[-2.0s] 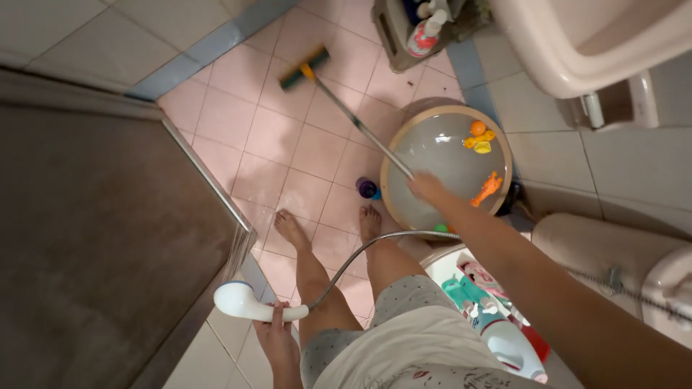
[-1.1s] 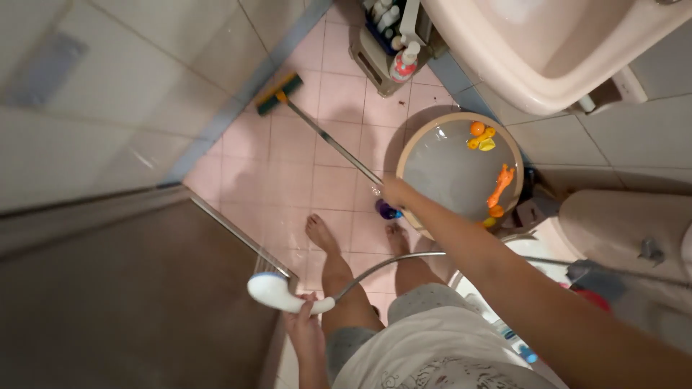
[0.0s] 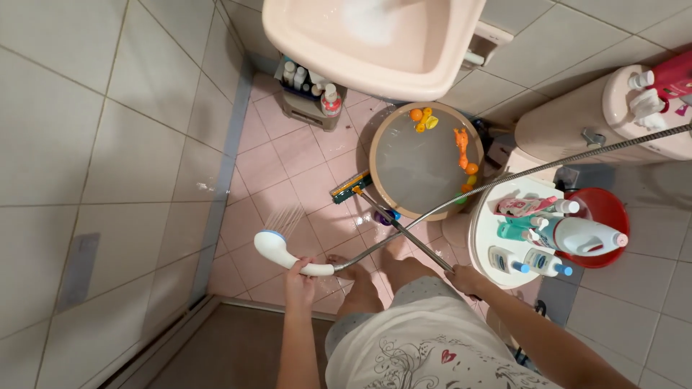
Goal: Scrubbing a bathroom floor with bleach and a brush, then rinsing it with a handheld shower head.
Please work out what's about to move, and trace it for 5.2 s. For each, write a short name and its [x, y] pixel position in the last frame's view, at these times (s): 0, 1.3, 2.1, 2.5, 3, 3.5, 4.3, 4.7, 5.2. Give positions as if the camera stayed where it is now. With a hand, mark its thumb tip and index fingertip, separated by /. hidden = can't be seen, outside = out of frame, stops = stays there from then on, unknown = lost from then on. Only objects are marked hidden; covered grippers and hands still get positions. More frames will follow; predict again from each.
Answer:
white handheld shower head: [283, 254] [343, 219] [356, 192] [332, 214] [315, 237] [316, 237] [283, 256] [294, 225] [288, 195]
long-handled green and yellow scrub brush: [354, 188] [381, 174] [398, 163] [386, 128] [427, 134] [413, 139] [371, 174] [367, 176] [372, 160]
left hand: [304, 260]/[299, 256] [367, 231]/[358, 227] [380, 206]/[366, 197] [358, 222]/[349, 221] [340, 243]/[332, 240] [339, 246]/[331, 241] [300, 254]/[303, 253] [315, 229]/[318, 225] [307, 198]/[310, 192]
right hand: [444, 269]/[454, 278] [451, 263]/[457, 268] [457, 253]/[462, 261] [454, 179]/[459, 182] [452, 153]/[456, 155] [438, 175]/[441, 178] [437, 260]/[439, 268] [441, 261]/[443, 267] [445, 243]/[449, 248]

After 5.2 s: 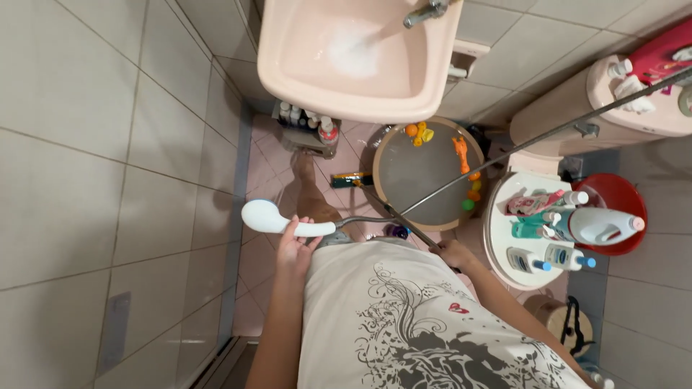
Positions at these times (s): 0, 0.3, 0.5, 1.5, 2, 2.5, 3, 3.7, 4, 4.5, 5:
white handheld shower head: [277, 221] [270, 234] [266, 241] [267, 263] [269, 298] [264, 334] [269, 346] [349, 259] [355, 245] [356, 244] [356, 251]
long-handled green and yellow scrub brush: [353, 180] [350, 188] [346, 186] [343, 179] [341, 188] [332, 191] [322, 195] [329, 202] [334, 193] [344, 196] [346, 192]
gray toiletry caddy with bottles: [308, 130] [308, 130] [308, 130] [308, 130] [297, 175] [283, 195] [248, 228] stops
left hand: [293, 222]/[297, 216] [287, 233]/[290, 230] [284, 238]/[286, 237] [285, 259]/[287, 258] [285, 294]/[287, 290] [279, 325]/[284, 323] [283, 337]/[287, 336] [372, 267]/[373, 264] [376, 253]/[376, 248] [377, 250]/[374, 246] [377, 259]/[378, 254]
right hand: [429, 247]/[435, 252] [427, 246]/[435, 252] [428, 238]/[431, 243] [414, 239]/[421, 244] [414, 254]/[417, 251] [406, 268]/[408, 259] [400, 265]/[403, 256] [425, 267]/[426, 257] [430, 253]/[431, 250] [435, 258]/[435, 254] [436, 260]/[435, 253]

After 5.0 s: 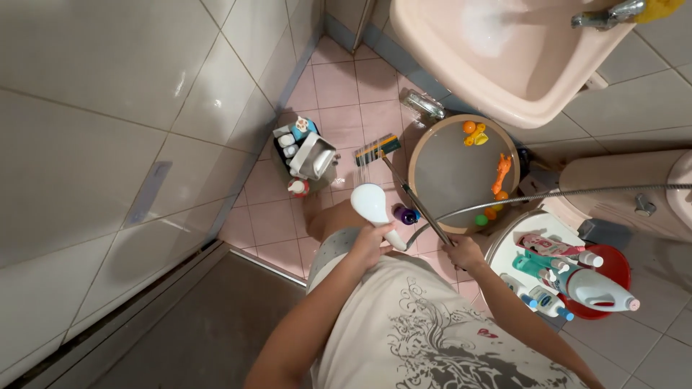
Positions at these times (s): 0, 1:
white handheld shower head: [373, 211] [374, 231]
left hand: [393, 225]/[392, 221] [393, 248]/[389, 244]

